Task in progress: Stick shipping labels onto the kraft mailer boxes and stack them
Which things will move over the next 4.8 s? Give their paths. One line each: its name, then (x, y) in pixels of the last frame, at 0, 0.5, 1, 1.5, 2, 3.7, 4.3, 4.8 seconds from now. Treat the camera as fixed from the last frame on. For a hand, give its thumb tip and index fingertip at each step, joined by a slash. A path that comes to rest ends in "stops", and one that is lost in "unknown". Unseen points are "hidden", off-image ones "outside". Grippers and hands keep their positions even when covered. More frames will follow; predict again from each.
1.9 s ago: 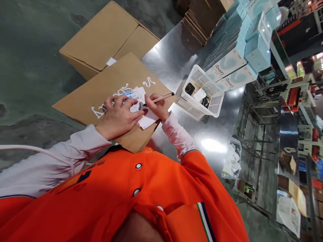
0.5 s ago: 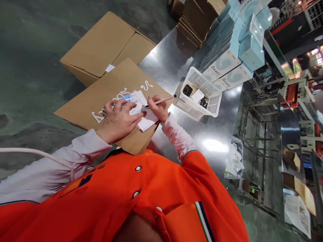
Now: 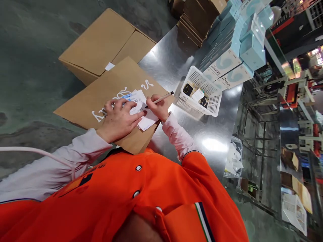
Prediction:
pen with black tip: (159, 100) (159, 98) (163, 107) (149, 110) (163, 107) (184, 130) (205, 125) hidden
single white shipping label: (135, 101) (135, 101) (139, 108) (118, 85) (88, 54) (192, 68) (191, 91) (189, 92)
strip of shipping labels: (147, 122) (147, 122) (147, 122) (140, 111) (139, 103) (130, 104) stops
left hand: (141, 118)/(142, 115) (140, 118)/(142, 115) (137, 114)/(138, 106) (105, 83)/(104, 81) (74, 61)/(77, 51) (186, 61)/(185, 55) (197, 87)/(198, 81) unknown
right hand: (145, 96)/(151, 106) (146, 96)/(151, 105) (155, 97)/(152, 94) (142, 105)/(148, 98) (151, 97)/(151, 97) (184, 120)/(183, 115) (200, 128)/(199, 133) (196, 98)/(196, 97)

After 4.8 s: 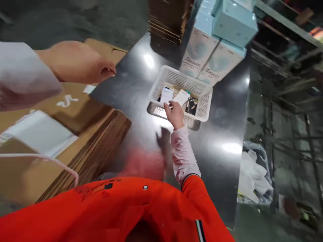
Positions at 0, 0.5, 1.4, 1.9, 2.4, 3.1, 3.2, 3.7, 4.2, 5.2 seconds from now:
strip of shipping labels: (40, 134) (35, 135) (16, 170) outside outside outside outside (42, 205) outside outside
right hand: (163, 104)/(168, 103) (31, 152)/(57, 128) (27, 162)/(53, 141) (6, 234)/outside outside outside outside (46, 205)/(49, 204) outside outside

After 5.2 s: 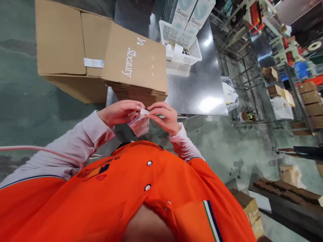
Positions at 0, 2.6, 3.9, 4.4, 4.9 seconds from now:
strip of shipping labels: (140, 124) (146, 96) (139, 109) (140, 87) (141, 54)
flat kraft mailer box: hidden (136, 66) (136, 66) (142, 67) (160, 75)
left hand: (145, 111)/(144, 111) (151, 80)/(130, 57) (143, 115)/(141, 116) unknown
right hand: (147, 114)/(146, 113) (150, 93)/(148, 96) (139, 65)/(143, 50) (157, 84)/(160, 80) unknown

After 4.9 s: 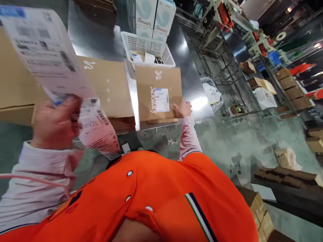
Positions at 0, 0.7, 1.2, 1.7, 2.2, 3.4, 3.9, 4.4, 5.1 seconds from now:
strip of shipping labels: (68, 84) (105, 134) (97, 140) hidden hidden (98, 132) (58, 116) (75, 127) (101, 144)
flat kraft mailer box: (117, 98) (151, 108) (151, 108) (151, 108) (151, 108) hidden hidden hidden hidden
flat kraft mailer box: (103, 87) (103, 87) (103, 87) (82, 91) (158, 80) (135, 113) (135, 113) (135, 113) hidden
flat kraft mailer box: hidden hidden hidden hidden (59, 92) (59, 92) (59, 92) (144, 74) (149, 108)
left hand: (84, 98)/(81, 105) (99, 119)/(98, 128) (99, 153)/(101, 149) unknown

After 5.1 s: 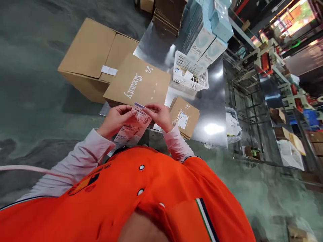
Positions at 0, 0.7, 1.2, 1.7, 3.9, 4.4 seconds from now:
strip of shipping labels: (134, 126) (131, 123) (139, 110) (151, 90) hidden (136, 122)
flat kraft mailer box: (137, 84) (137, 84) (144, 85) (192, 99) (177, 128) hidden
flat kraft mailer box: hidden hidden hidden (168, 94) hidden (187, 115)
left hand: (139, 111)/(136, 111) (134, 131)/(131, 129) unknown
right hand: (140, 110)/(142, 108) (140, 81)/(147, 72) (153, 103)/(156, 100) (196, 115)/(202, 113) unknown

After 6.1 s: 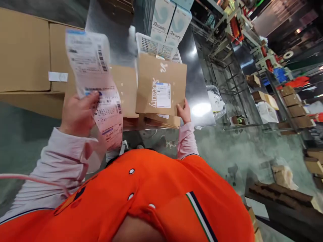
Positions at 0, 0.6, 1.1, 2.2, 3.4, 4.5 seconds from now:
strip of shipping labels: hidden (115, 134) (112, 123) (105, 87) (112, 122) (104, 100)
flat kraft mailer box: (161, 86) (163, 104) (163, 104) (163, 104) hidden hidden
flat kraft mailer box: (124, 91) (124, 91) (124, 91) (161, 91) (159, 99) (159, 99)
flat kraft mailer box: hidden hidden hidden (128, 91) (128, 91) (157, 92)
right hand: (173, 103)/(181, 96) (115, 121)/(116, 118) (104, 83)/(109, 77) (170, 105)/(176, 101) (107, 86)/(113, 83) (167, 106)/(172, 102)

